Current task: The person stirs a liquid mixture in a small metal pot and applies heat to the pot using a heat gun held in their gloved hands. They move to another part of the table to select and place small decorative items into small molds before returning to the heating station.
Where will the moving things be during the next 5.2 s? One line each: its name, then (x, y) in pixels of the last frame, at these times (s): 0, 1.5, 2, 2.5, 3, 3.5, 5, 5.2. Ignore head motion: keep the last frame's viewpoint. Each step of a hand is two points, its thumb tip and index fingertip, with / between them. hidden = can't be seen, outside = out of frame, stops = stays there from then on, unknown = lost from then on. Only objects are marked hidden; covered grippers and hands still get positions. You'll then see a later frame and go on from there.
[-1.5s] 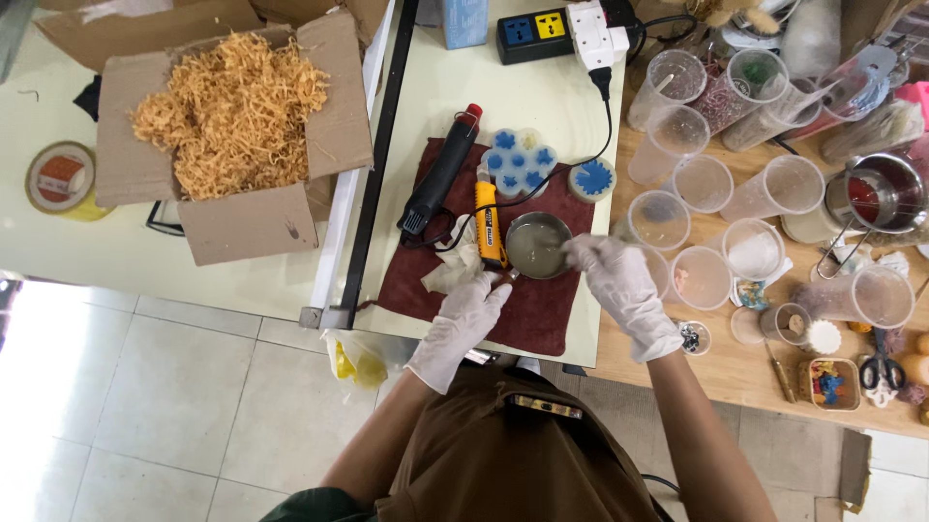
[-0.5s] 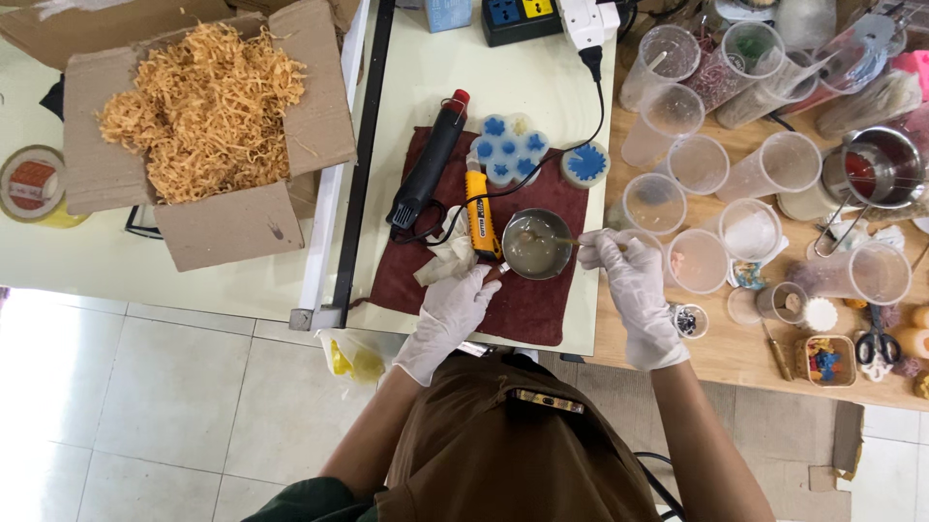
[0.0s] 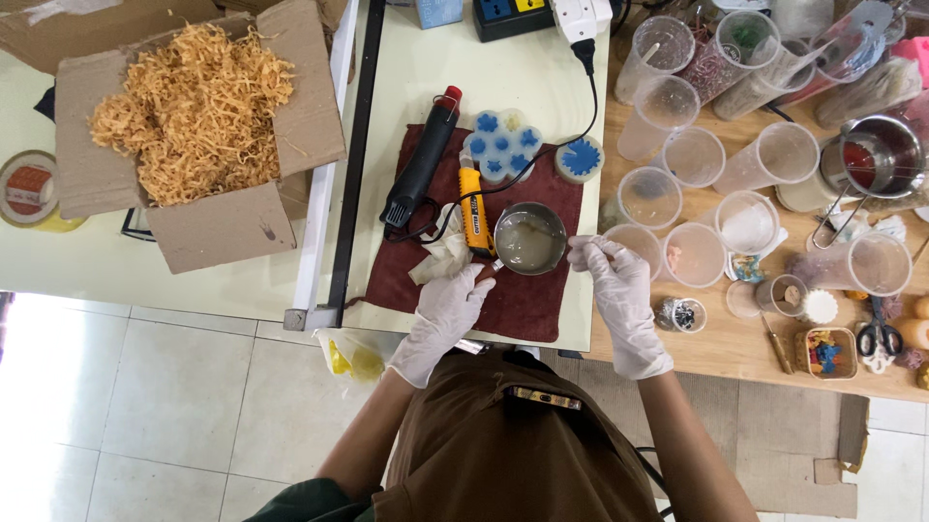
small steel saucepan with brown handle: (528, 239) (542, 226) (526, 225) (522, 221) (538, 232) (614, 279) outside outside
long gold stirring spoon: (557, 242) (592, 222) (613, 203) (622, 194) (562, 251) (617, 280) hidden (915, 421)
left hand: (492, 282)/(483, 269) (496, 273)/(482, 255) (475, 273)/(463, 252) (468, 268)/(459, 244) (478, 276)/(468, 260) (546, 308)/(536, 296) outside outside
right hand: (587, 246)/(574, 240) (635, 236)/(624, 234) (669, 233)/(648, 225) (693, 245)/(668, 236) (587, 273)/(570, 267) (677, 317)/(672, 314) outside outside

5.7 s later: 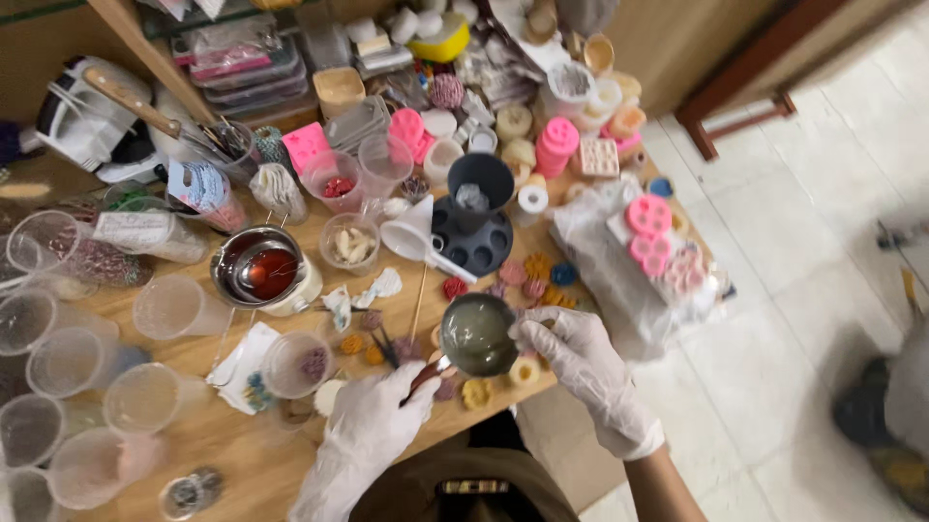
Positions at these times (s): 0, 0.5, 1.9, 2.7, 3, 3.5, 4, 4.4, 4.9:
small steel saucepan with brown handle: (480, 335) (504, 332) (207, 485) (448, 313) (501, 285) (538, 275) (551, 247) (554, 248) (524, 248)
long gold stirring spoon: (502, 345) (504, 340) (476, 311) stops
white ribbed round mold: (330, 397) (330, 397) (322, 383) (683, 265) (705, 172) (623, 186) hidden hidden hidden
round pink four-cavity mold: (649, 216) (649, 216) (649, 216) (649, 216) (649, 216) (649, 216) (649, 216) (626, 201) (643, 175)
left hand: (437, 382)/(437, 373) (483, 394)/(470, 384) outside (421, 386)/(416, 370) (491, 356)/(475, 344) (532, 336)/(512, 327) (545, 303)/(525, 295) (543, 299)/(526, 292) (515, 308)/(498, 299)
right hand: (527, 328)/(516, 329) (548, 308)/(539, 317) (321, 397)/(340, 362) (667, 278)/(661, 258) (680, 196)/(683, 164) (611, 206)/(611, 175) (650, 184)/(653, 178) (636, 197)/(628, 199) (647, 177)/(644, 179)

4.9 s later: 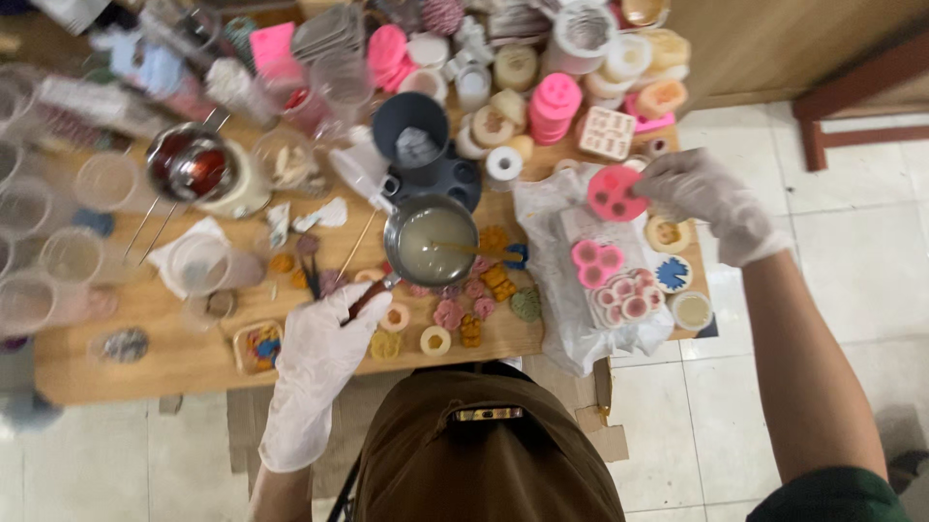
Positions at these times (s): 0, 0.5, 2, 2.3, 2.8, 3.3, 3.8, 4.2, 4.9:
small steel saucepan with brown handle: (431, 241) (240, 305) (418, 249) (295, 290) (91, 346) outside outside stops
long gold stirring spoon: (472, 249) (472, 249) (472, 249) (472, 249) (2, 368) outside stops
white ribbed round mold: hidden hidden (605, 196) (627, 229) stops
round pink four-cavity mold: (615, 193) (397, 283) hidden (385, 299) (385, 299) (385, 299) (385, 299) (378, 288) (368, 238)
left hand: (379, 306)/(376, 289) (212, 392)/(212, 382) (363, 313)/(359, 296) (263, 384)/(265, 374) (29, 440)/(48, 421) outside outside outside (180, 266)/(134, 221)
right hand: (633, 195)/(634, 195) (408, 275)/(410, 272) (571, 222)/(596, 170) (369, 341)/(348, 279) (69, 323)/(62, 321) outside (73, 295)/(67, 284) (356, 297)/(351, 259) (362, 260)/(366, 213)

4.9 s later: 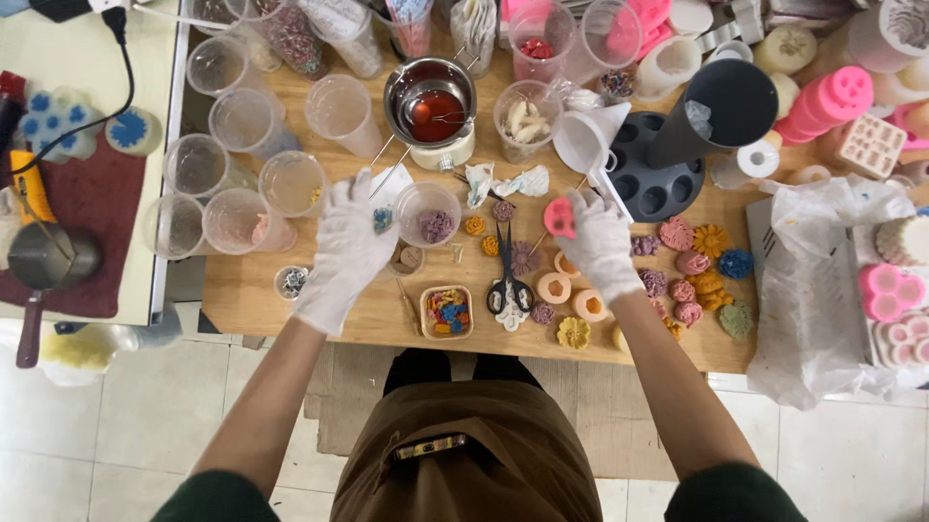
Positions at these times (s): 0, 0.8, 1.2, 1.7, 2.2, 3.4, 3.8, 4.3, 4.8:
steel melting bowl with wire handle: (430, 103) (430, 103) (445, 114) (440, 107) (433, 93) (256, 317) (286, 304) (302, 289) (304, 280)
wire-handled metal spoon: (449, 117) (449, 117) (449, 117) (449, 117) (449, 117) (185, 347) (219, 330) (260, 321) (274, 314)
small peach cylindrical mold: (553, 287) (553, 292) (554, 280) (561, 275) (555, 279) hidden hidden (309, 322) (309, 322)
left hand: (397, 226)/(362, 171) (429, 190)/(410, 177) (434, 177)/(428, 183) (414, 168)/(384, 132) (402, 155)/(386, 145) (233, 365)/(220, 342) (262, 354)/(250, 335) (281, 336)/(269, 323) (288, 327)/(277, 315)
right hand: (558, 241)/(572, 191) (568, 309)/(552, 272) (557, 298)/(568, 264) (563, 295)/(571, 260) (554, 299)/(567, 263) (319, 347)/(327, 358) (330, 327)/(347, 333) (360, 318)/(376, 324) (366, 312)/(379, 317)

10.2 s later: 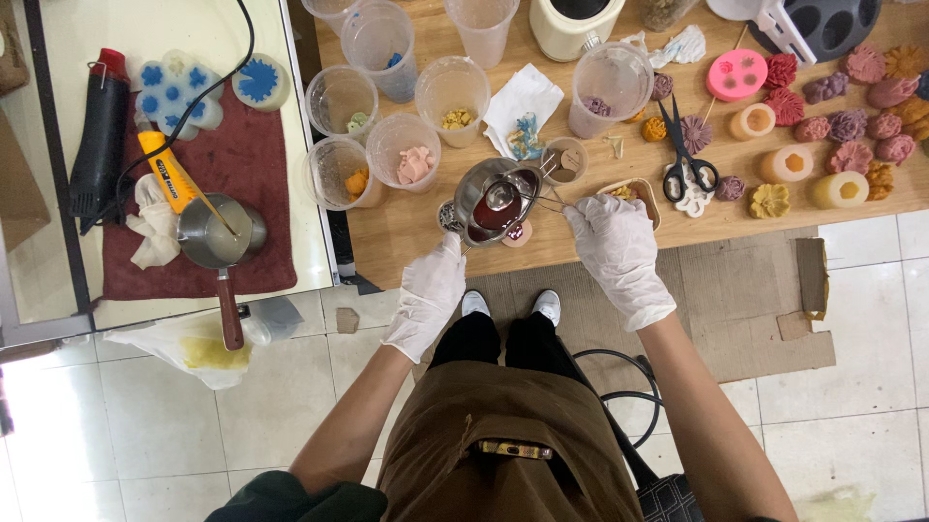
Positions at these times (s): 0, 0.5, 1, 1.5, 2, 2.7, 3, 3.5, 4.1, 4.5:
steel melting bowl with wire handle: (495, 200) (494, 198) (494, 197) (496, 197) (487, 193) (441, 204) (439, 198) (455, 185) (483, 161) (484, 167)
wire-handled metal spoon: (540, 200) (542, 201) (548, 201) (554, 202) (556, 200) (429, 200) stops
small peach cylindrical mold: (517, 232) (517, 232) (517, 232) (517, 232) (517, 232) (517, 232) (513, 224) (541, 217) (647, 155) (620, 160)
left hand: (463, 258)/(452, 245) (462, 258)/(450, 246) (463, 256)/(450, 244) (464, 254)/(451, 244) (465, 257)/(447, 252) (426, 284)/(405, 279) (417, 279)/(394, 271) (422, 262)/(401, 253) (462, 243)/(439, 239) (477, 250)/(457, 250)
right hand: (568, 211)/(580, 214) (568, 211)/(580, 212) (570, 211)/(580, 213) (570, 209)/(580, 212) (565, 205)/(576, 208) (505, 261)/(529, 200) (505, 242)/(520, 202) (530, 229)/(544, 201) (632, 172)/(642, 135) (621, 175)/(611, 147)

